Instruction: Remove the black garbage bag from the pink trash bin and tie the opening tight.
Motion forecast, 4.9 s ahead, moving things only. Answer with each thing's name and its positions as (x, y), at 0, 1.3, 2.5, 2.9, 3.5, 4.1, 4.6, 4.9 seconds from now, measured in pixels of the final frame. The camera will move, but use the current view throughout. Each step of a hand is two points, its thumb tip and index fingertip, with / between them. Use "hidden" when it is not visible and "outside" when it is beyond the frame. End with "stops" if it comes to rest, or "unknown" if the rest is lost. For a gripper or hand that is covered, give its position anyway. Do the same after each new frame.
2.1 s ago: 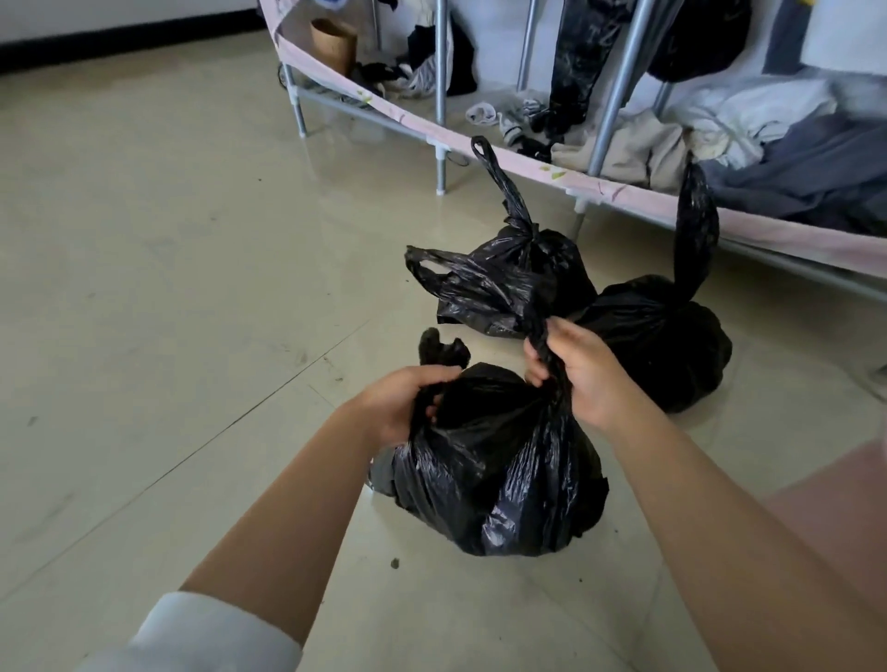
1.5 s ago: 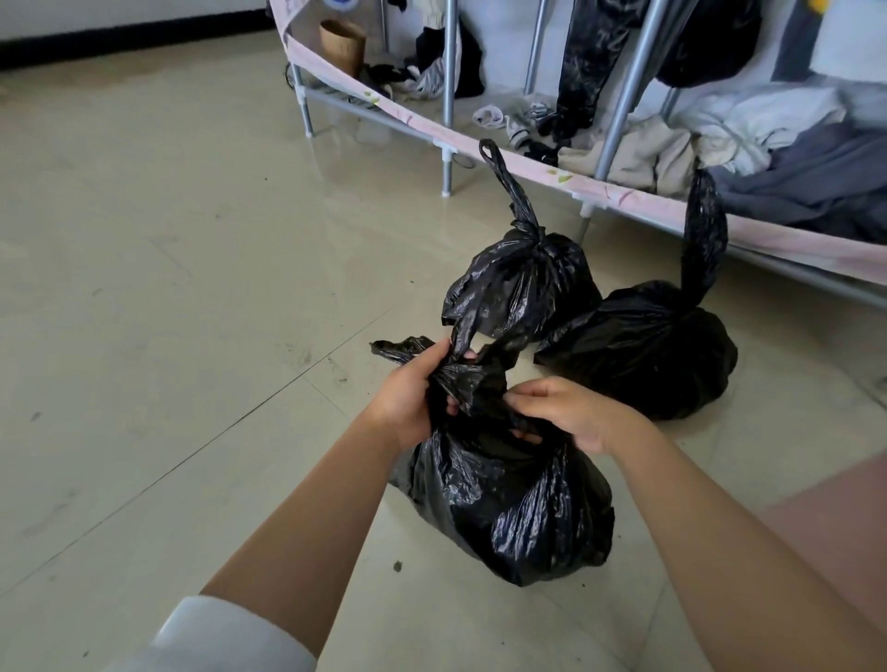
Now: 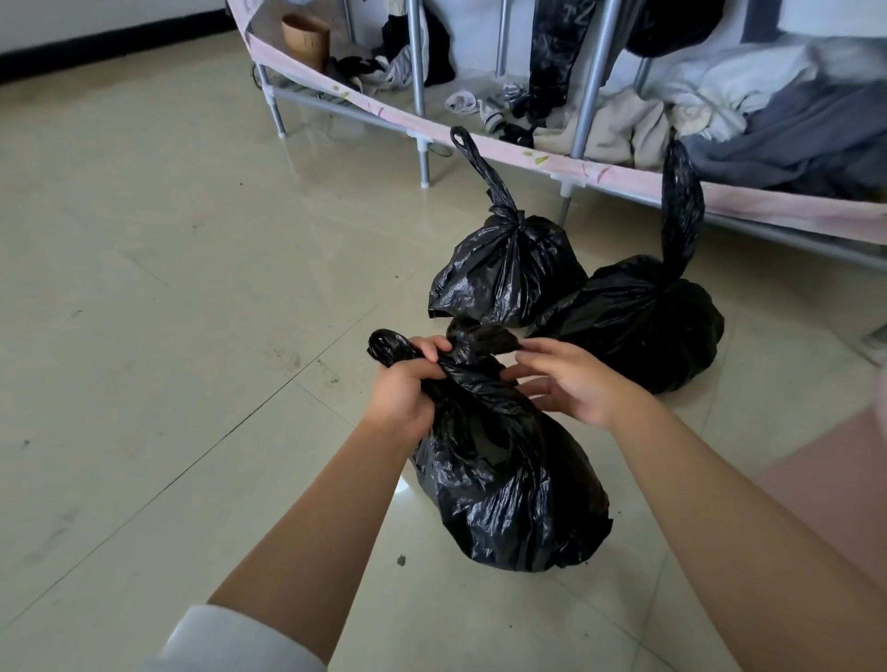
black garbage bag: (510, 471) (506, 470) (457, 446) (488, 481) (485, 500) (472, 528) (499, 516) (505, 484)
left hand: (441, 379)/(434, 366) (387, 417)/(378, 437) (450, 347)/(455, 359) (502, 394)/(515, 406) (497, 444)/(451, 417) (480, 430)/(464, 445) (473, 393)/(463, 424) (450, 397)/(464, 389)
right hand: (510, 356)/(503, 353) (603, 398)/(635, 434) (547, 418)/(565, 435) (550, 400)/(572, 419) (568, 347)/(569, 374) (568, 412)/(552, 361) (519, 402)/(539, 423) (484, 403)/(498, 435)

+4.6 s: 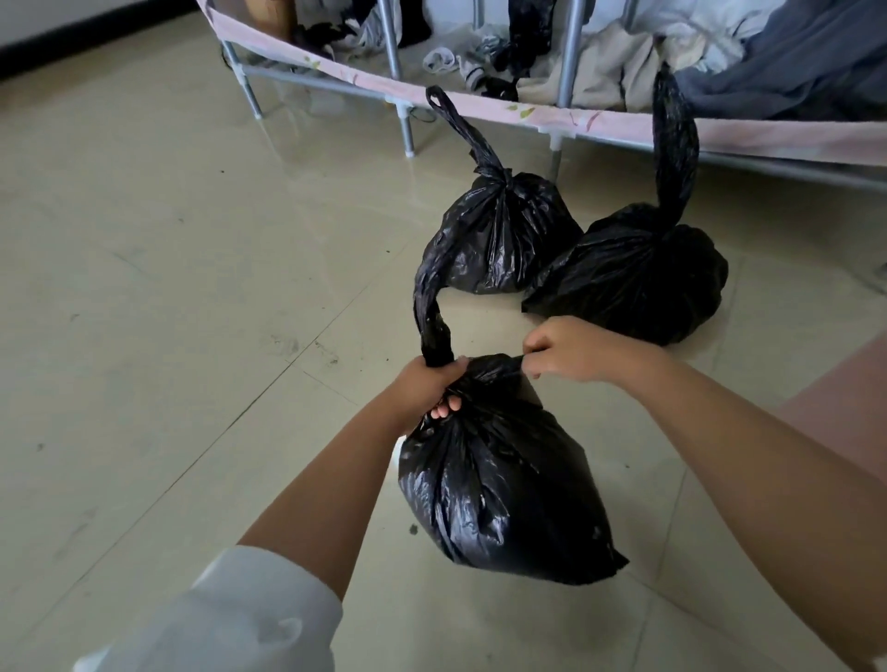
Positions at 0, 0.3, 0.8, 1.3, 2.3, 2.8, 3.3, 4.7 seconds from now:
black garbage bag: (502, 478) (505, 446) (484, 408) (531, 457) (498, 461) (494, 484) (502, 489) (496, 484)
left hand: (467, 359)/(459, 391) (445, 364)/(457, 355) (450, 404)/(449, 388) (480, 421)/(476, 406) (455, 387)/(468, 367) (471, 420)/(464, 405) (459, 378)/(473, 382) (446, 377)/(446, 389)
right hand: (515, 363)/(536, 382) (478, 367)/(493, 397) (509, 402)/(525, 429) (521, 395)/(467, 370) (509, 407)/(506, 428) (505, 390)/(486, 370) (511, 408)/(508, 412) (548, 436)/(551, 435)

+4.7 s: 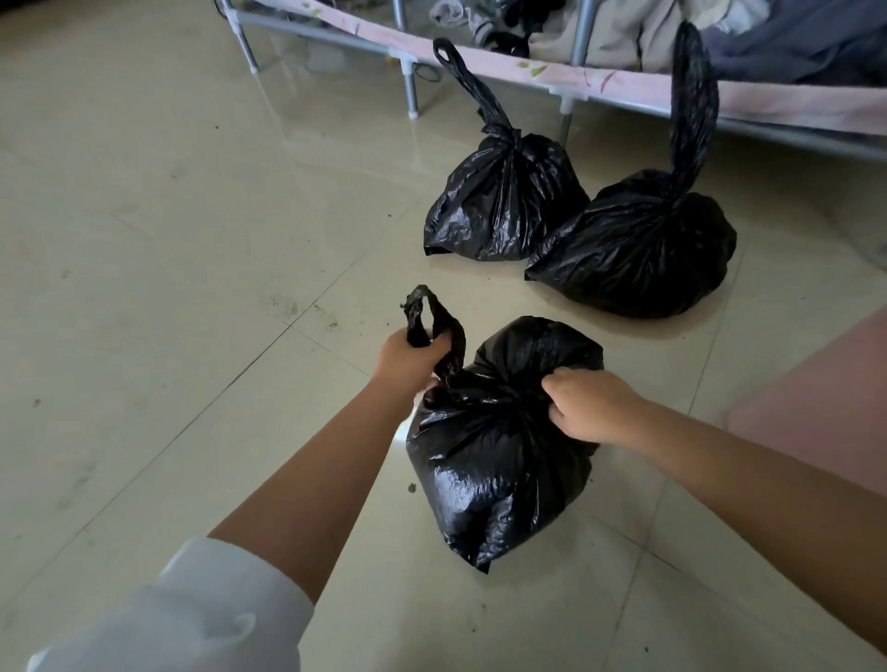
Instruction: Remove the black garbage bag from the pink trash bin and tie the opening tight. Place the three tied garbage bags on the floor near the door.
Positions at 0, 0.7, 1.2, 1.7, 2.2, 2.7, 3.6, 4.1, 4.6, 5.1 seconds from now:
black garbage bag: (496, 443) (387, 310) (433, 221) (449, 191) (437, 221) (387, 38) hidden outside outside outside
black garbage bag with thin twisted handle: (503, 198) (503, 198) (503, 198) (503, 198) (497, 187) (484, 92) outside outside outside outside
black garbage bag with wide upright handle: (640, 247) (640, 247) (634, 240) (620, 247) (610, 257) (576, 168) outside outside outside outside
left hand: (450, 337)/(450, 348) (462, 47)/(438, 68) (463, 91)/(464, 103) (438, 54)/(445, 61) (442, 85)/(452, 82) outside outside outside outside outside
right hand: (550, 399)/(552, 399) (607, 179)/(621, 199) (670, 62)/(694, 31) (574, 68)/(596, 69) (545, 90)/(552, 107) outside outside outside outside outside

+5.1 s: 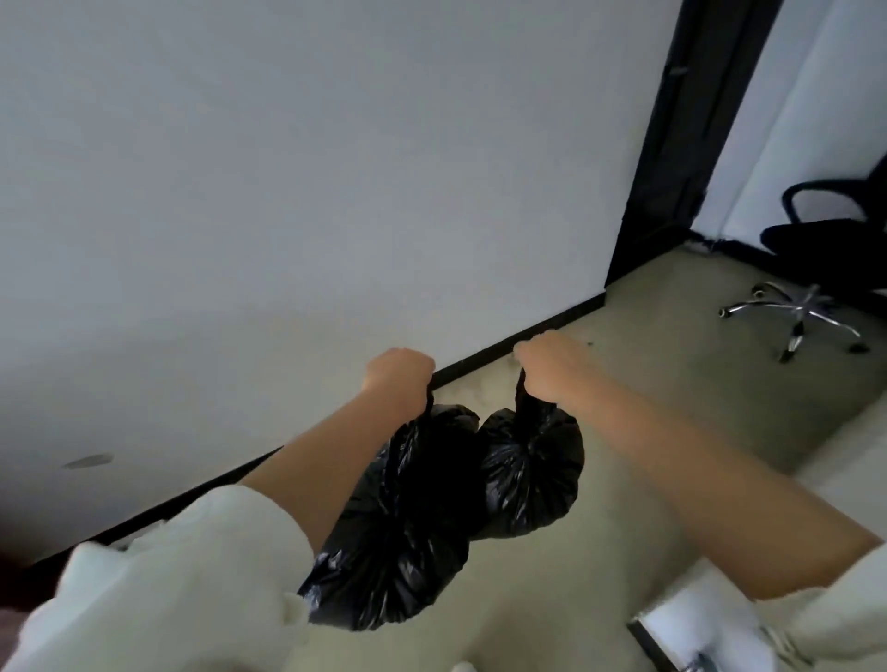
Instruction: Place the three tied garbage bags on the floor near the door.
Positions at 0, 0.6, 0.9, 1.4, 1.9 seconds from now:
black garbage bag: (381, 554) (531, 298) (577, 263) (604, 252) (603, 286)
black garbage bag with thin twisted handle: (441, 457) (572, 280) (603, 250) (595, 252) (580, 294)
black garbage bag with wide upright handle: (529, 468) (630, 269) (653, 234) (632, 235) (612, 274)
left hand: (412, 381)/(420, 374) (543, 223)/(549, 231) (578, 211)/(581, 219) (595, 235)/(596, 241) (588, 277)/(586, 281)
right hand: (538, 364)/(534, 380) (631, 216)/(631, 209) (650, 202)/(649, 202) (645, 226)/(640, 233) (622, 272)/(616, 276)

